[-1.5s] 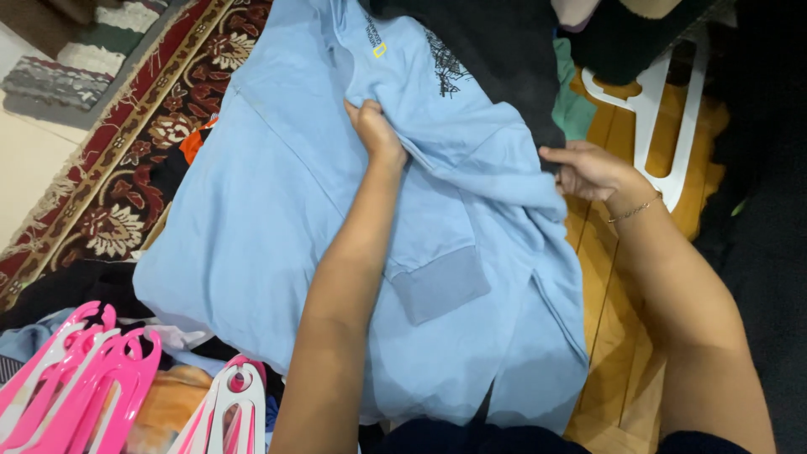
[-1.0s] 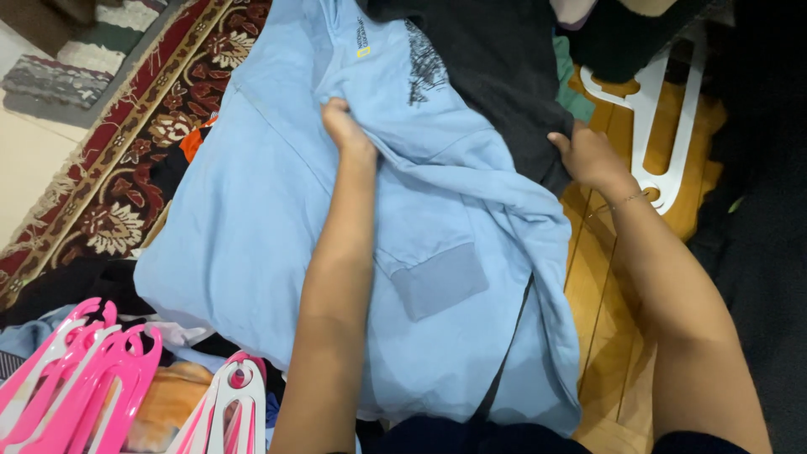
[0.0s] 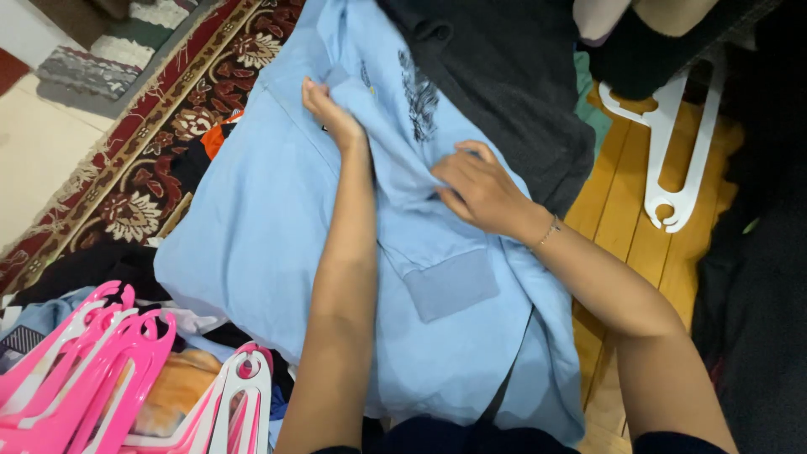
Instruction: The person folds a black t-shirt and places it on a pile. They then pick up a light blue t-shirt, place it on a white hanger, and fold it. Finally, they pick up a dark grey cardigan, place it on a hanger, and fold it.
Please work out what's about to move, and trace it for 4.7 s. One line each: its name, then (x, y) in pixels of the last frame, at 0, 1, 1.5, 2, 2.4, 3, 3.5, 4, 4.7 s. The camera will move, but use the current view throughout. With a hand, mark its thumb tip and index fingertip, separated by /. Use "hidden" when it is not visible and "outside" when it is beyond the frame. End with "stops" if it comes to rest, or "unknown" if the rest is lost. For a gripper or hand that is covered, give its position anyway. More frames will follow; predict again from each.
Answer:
light blue sweatshirt: (385, 233) (393, 239) (409, 253) (504, 273) (608, 305) (602, 321) (603, 319) (575, 307) (594, 310)
left hand: (307, 88)/(307, 80) (224, 111)/(214, 104) (257, 113)/(249, 98) (464, 131)/(438, 87) (567, 226)/(574, 129) (535, 169)/(533, 120) (545, 222)/(556, 211) (397, 110)/(415, 108) (453, 194)/(445, 158)
right hand: (438, 184)/(435, 178) (521, 211)/(508, 194) (601, 232)/(598, 215) (741, 254)/(738, 255) outside outside outside outside outside

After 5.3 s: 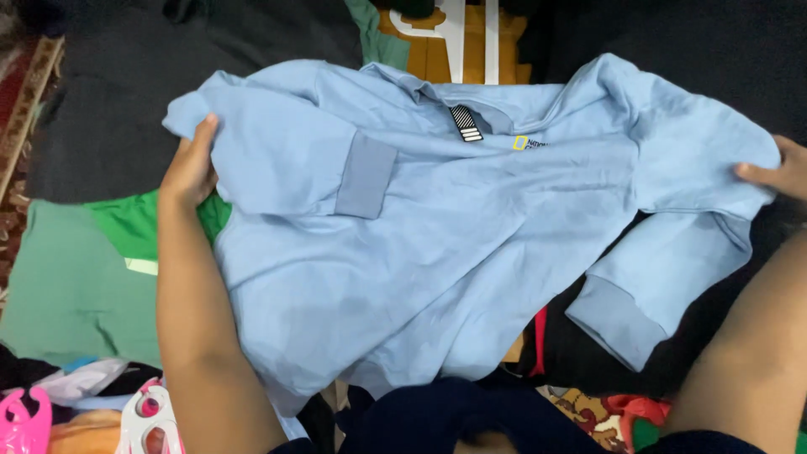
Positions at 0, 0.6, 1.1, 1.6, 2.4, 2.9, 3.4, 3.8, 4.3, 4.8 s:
light blue sweatshirt: (441, 221) (445, 217) (441, 221) (459, 207) (467, 226) (470, 246) (481, 254) (485, 251) stops
left hand: (214, 117)/(216, 109) (243, 176)/(245, 175) (253, 187)/(259, 172) (264, 173)/(253, 176) (202, 185)/(214, 180) (235, 194)/(224, 240) (402, 150)/(419, 121) (429, 97)/(419, 90) (462, 118)/(461, 116) (459, 143)/(465, 139)
right hand: (734, 166)/(752, 143) (797, 115)/(803, 101) (642, 196)/(634, 197) unknown

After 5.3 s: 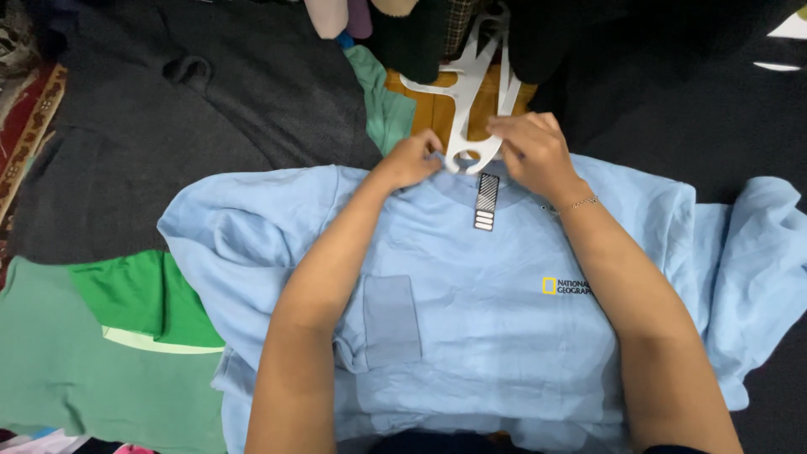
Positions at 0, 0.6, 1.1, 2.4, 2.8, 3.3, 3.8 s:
white plastic hanger: (477, 93) (472, 137) (425, 115) (579, 149) (637, 126) (632, 126) (637, 131)
left hand: (444, 170)/(443, 158) (464, 176)/(440, 152) (397, 143)/(399, 130) (428, 129)/(440, 126) (455, 215)/(457, 226) (494, 200)/(505, 178) (478, 164)/(478, 153)
right hand: (499, 136)/(485, 133) (484, 162)/(479, 164) (489, 155)/(484, 156) (606, 196)/(613, 123) (678, 177)/(689, 125) (672, 175)/(679, 123) (669, 180)/(689, 127)

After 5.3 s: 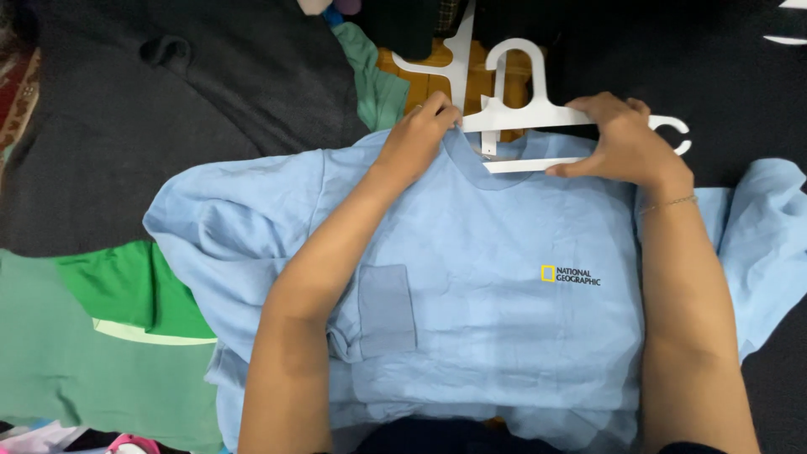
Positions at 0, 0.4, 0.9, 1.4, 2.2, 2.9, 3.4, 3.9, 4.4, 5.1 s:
white plastic hanger: (536, 130) (522, 129) (525, 130) (510, 143) (495, 142) (476, 124) stops
left hand: (435, 130)/(453, 129) (446, 126)/(464, 116) (428, 189)/(446, 105) (445, 128)/(452, 119) (446, 125)/(451, 105) (429, 111)/(434, 96) (425, 110)/(430, 96) (425, 114)/(433, 97) (423, 118)/(432, 100) (424, 122)/(435, 109)
right hand: (553, 174)/(566, 106) (539, 175)/(555, 108) (547, 177)/(557, 112) (517, 199)/(542, 132) (495, 199)/(518, 127) (509, 170)/(514, 165) (508, 186)/(501, 172) (540, 184)/(552, 163) (567, 166)/(589, 146) (590, 161)/(601, 107)

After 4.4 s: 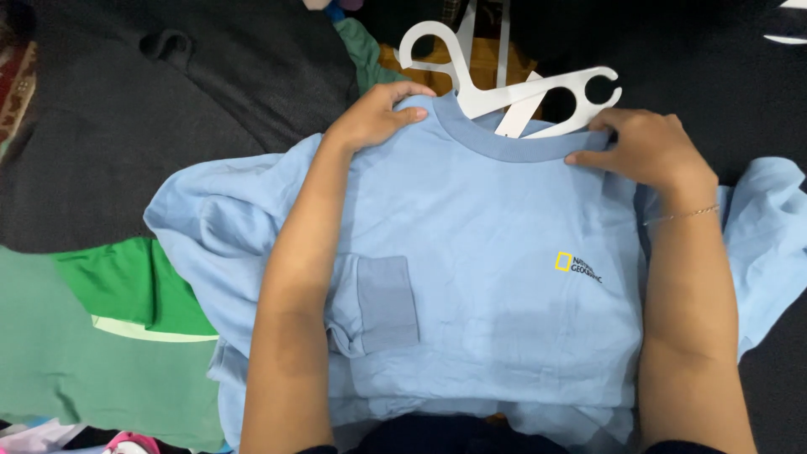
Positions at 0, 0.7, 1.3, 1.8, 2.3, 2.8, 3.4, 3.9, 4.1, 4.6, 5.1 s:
white plastic hanger: (477, 111) (478, 117) (471, 140) (476, 147) (487, 148) (492, 148) (495, 155) (524, 141) (516, 138) (522, 118) (517, 121)
left hand: (426, 113)/(436, 96) (427, 117)/(438, 104) (448, 128)/(460, 123) (452, 127)/(462, 118) (433, 139)/(440, 123) (430, 149)/(441, 136) (439, 148)/(451, 130) (430, 142)/(439, 118) (431, 135)/(439, 111) (434, 130)/(434, 99) (439, 180)/(450, 109)
right hand: (570, 162)/(591, 143) (593, 157)/(604, 103) (579, 162)/(572, 146) (500, 169)/(500, 144) (514, 167)/(516, 150) (565, 141)/(564, 125) (520, 165)/(517, 151) (546, 161)/(560, 138) (534, 157)/(551, 124) (537, 138)/(563, 115) (529, 136)/(555, 116)

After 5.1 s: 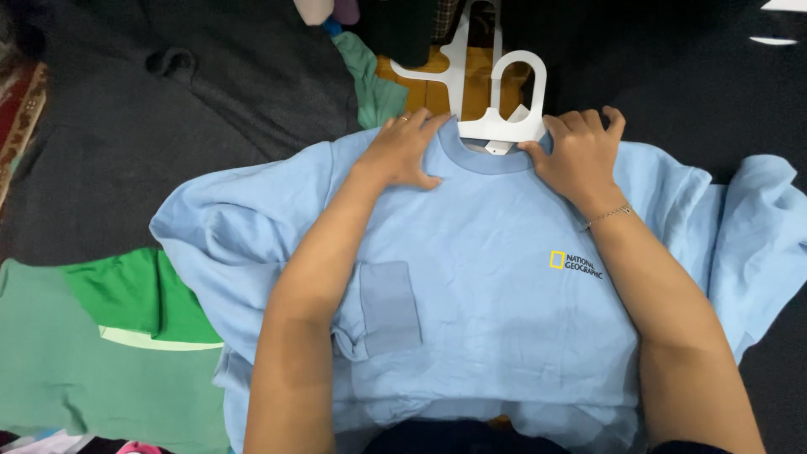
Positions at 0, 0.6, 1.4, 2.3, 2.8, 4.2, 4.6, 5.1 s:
light blue sweatshirt: (482, 288) (481, 283) (469, 275) (581, 279) (659, 251) (600, 216) (606, 215) (605, 224)
white plastic hanger: (511, 129) (512, 131) (508, 126) (668, 103) (780, 67) hidden hidden hidden
left hand: (436, 188)/(445, 119) (437, 184)/(450, 115) (436, 182)/(446, 114) (571, 159)/(591, 77) (688, 123)/(711, 50) (688, 39)/(685, 15) stops
right hand: (523, 143)/(548, 123) (629, 126)/(641, 110) (709, 266)/(730, 267) outside outside outside outside outside

